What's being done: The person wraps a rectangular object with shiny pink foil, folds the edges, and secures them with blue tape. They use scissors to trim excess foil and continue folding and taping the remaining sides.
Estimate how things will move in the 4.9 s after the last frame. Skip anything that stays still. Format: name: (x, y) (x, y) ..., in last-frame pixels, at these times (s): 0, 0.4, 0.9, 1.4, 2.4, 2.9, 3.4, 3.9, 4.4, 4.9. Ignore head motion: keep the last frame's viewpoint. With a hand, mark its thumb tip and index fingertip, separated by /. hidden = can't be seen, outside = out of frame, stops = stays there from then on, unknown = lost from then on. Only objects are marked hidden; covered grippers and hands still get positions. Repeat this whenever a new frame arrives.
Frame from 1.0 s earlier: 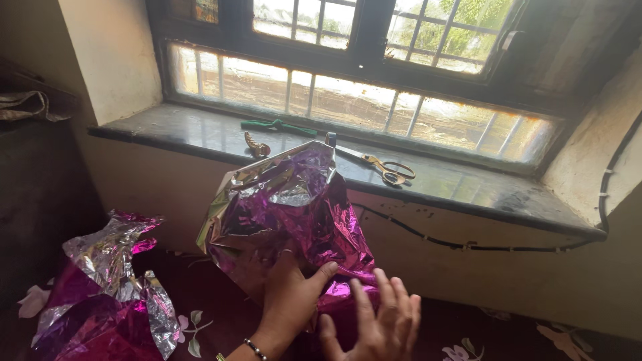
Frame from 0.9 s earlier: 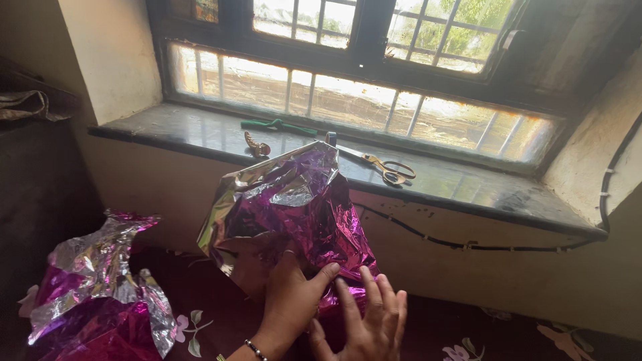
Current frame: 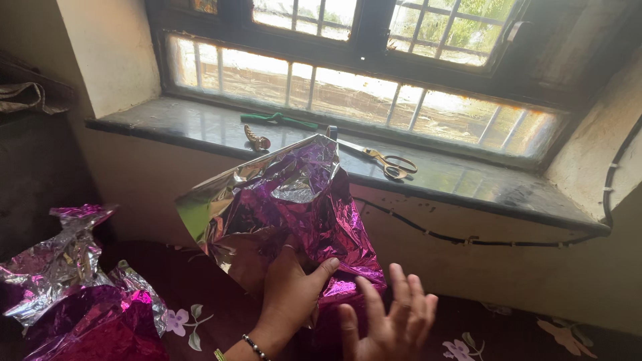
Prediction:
box wrapped in shiny pink foil: (296, 233) (298, 232) (292, 232) (289, 232) (295, 236) (285, 243) (286, 246) (285, 247) (278, 244) (284, 247)
left hand: (336, 260)/(314, 245) (343, 259)/(328, 229) (333, 256)/(312, 230) (329, 256)/(313, 230) (331, 256)/(308, 226) (304, 265)/(289, 249) (302, 269)/(294, 267) (291, 257)/(288, 264) (256, 225)/(246, 219) (292, 244)/(267, 209)
right hand: (340, 305)/(363, 279) (318, 318)/(339, 277) (322, 311)/(342, 278) (329, 307)/(350, 280) (320, 305)/(347, 275) (310, 301)/(336, 268) (294, 305)/(319, 268) (280, 308)/(295, 269) (273, 312)/(299, 268) (281, 307)/(299, 262)

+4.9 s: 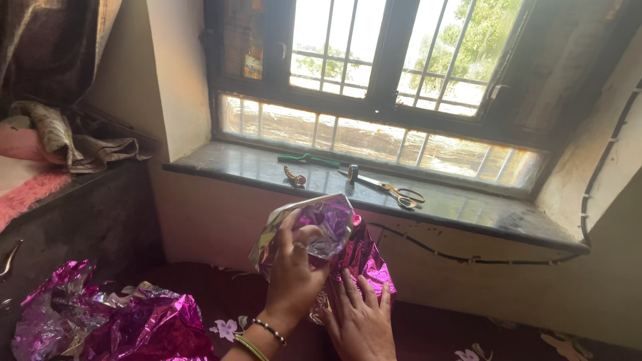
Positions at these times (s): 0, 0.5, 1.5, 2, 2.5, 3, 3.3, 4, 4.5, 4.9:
box wrapped in shiny pink foil: (327, 261) (324, 262) (324, 259) (325, 260) (323, 257) (322, 264) (324, 263) (330, 267) (336, 268) (336, 271)
left hand: (337, 257)/(319, 231) (312, 232)/(308, 234) (334, 282)/(342, 272) (331, 283)/(339, 276) (342, 286)/(354, 267) (342, 289)/(348, 278) (345, 287)/(351, 277) (352, 294)/(359, 284) (356, 294)/(363, 284) (357, 295)/(364, 287)
right hand: (324, 311)/(336, 274) (321, 312)/(338, 279) (331, 315)/(350, 281) (338, 314)/(359, 285) (337, 311)/(360, 280) (349, 315)/(368, 286) (347, 313)/(364, 287) (357, 315)/(374, 291) (362, 318)/(376, 296) (359, 322)/(371, 297)

